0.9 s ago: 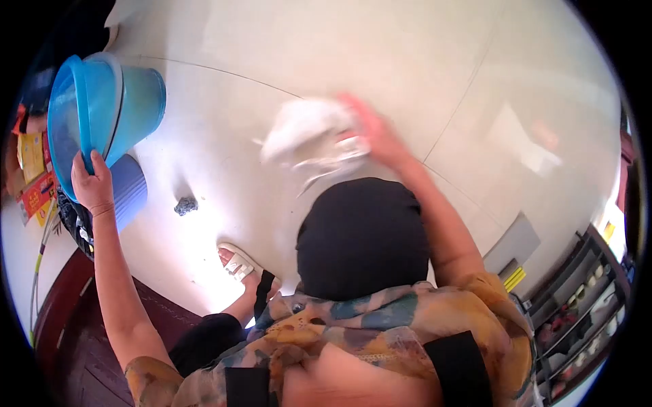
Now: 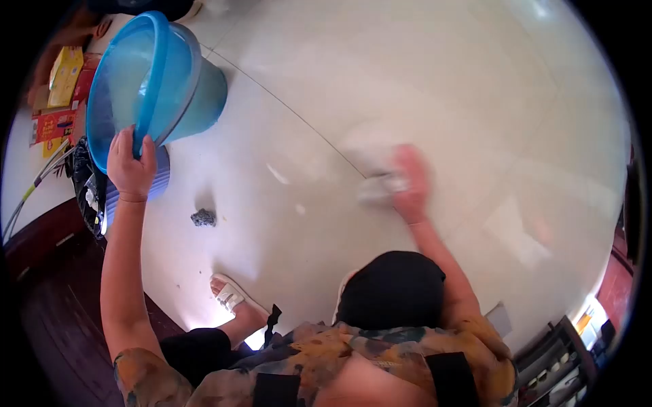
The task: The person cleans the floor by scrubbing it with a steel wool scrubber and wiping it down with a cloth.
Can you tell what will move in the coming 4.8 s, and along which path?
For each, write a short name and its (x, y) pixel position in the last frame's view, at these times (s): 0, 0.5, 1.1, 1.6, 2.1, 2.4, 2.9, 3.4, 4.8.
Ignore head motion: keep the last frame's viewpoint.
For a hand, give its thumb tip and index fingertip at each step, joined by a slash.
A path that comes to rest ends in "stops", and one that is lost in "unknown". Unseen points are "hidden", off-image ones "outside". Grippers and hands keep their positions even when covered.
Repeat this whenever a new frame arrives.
white cleaning cloth: (377, 168) (333, 38) (226, 158) (209, 196) (198, 228) (176, 277) (224, 232) (230, 230) (90, 206)
steel wool scrubber: (204, 217) (204, 217) (204, 217) (198, 241) (194, 262) (182, 280) (174, 263) (162, 256) (116, 311)
left hand: (144, 134)/(133, 126) (143, 134)/(137, 126) (148, 137)/(139, 125) (187, 253)/(182, 238) (192, 279)/(189, 274) (184, 291)/(175, 290) (176, 276)/(166, 275) (164, 267)/(155, 267) (124, 311)/(116, 303)
right hand: (393, 177)/(396, 159) (331, 32)/(336, 12) (232, 170)/(217, 151) (233, 189)/(215, 182) (218, 242)/(197, 233) (178, 266)/(167, 268) (244, 254)/(226, 232) (248, 253)/(233, 233) (70, 195)/(88, 183)

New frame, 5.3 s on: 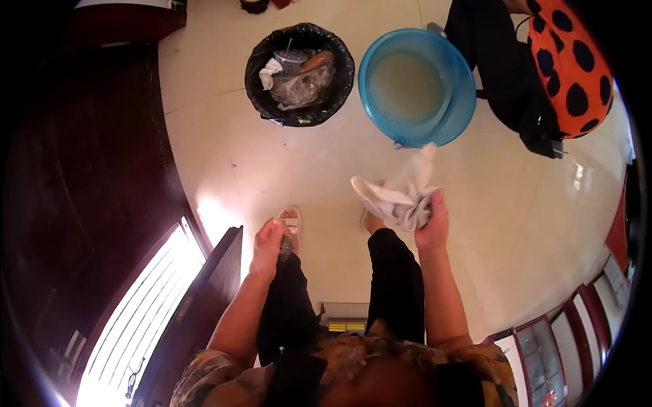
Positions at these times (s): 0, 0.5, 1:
white cleaning cloth: (402, 193) (336, 237) (318, 222)
purple trash bin with black liner: (300, 75) (312, 78) (258, 91)
left hand: (281, 221)/(287, 231) (274, 105)/(274, 111) (240, 134)/(244, 135)
right hand: (437, 192)/(420, 186) (353, 219)/(346, 231) (331, 210)/(330, 221)

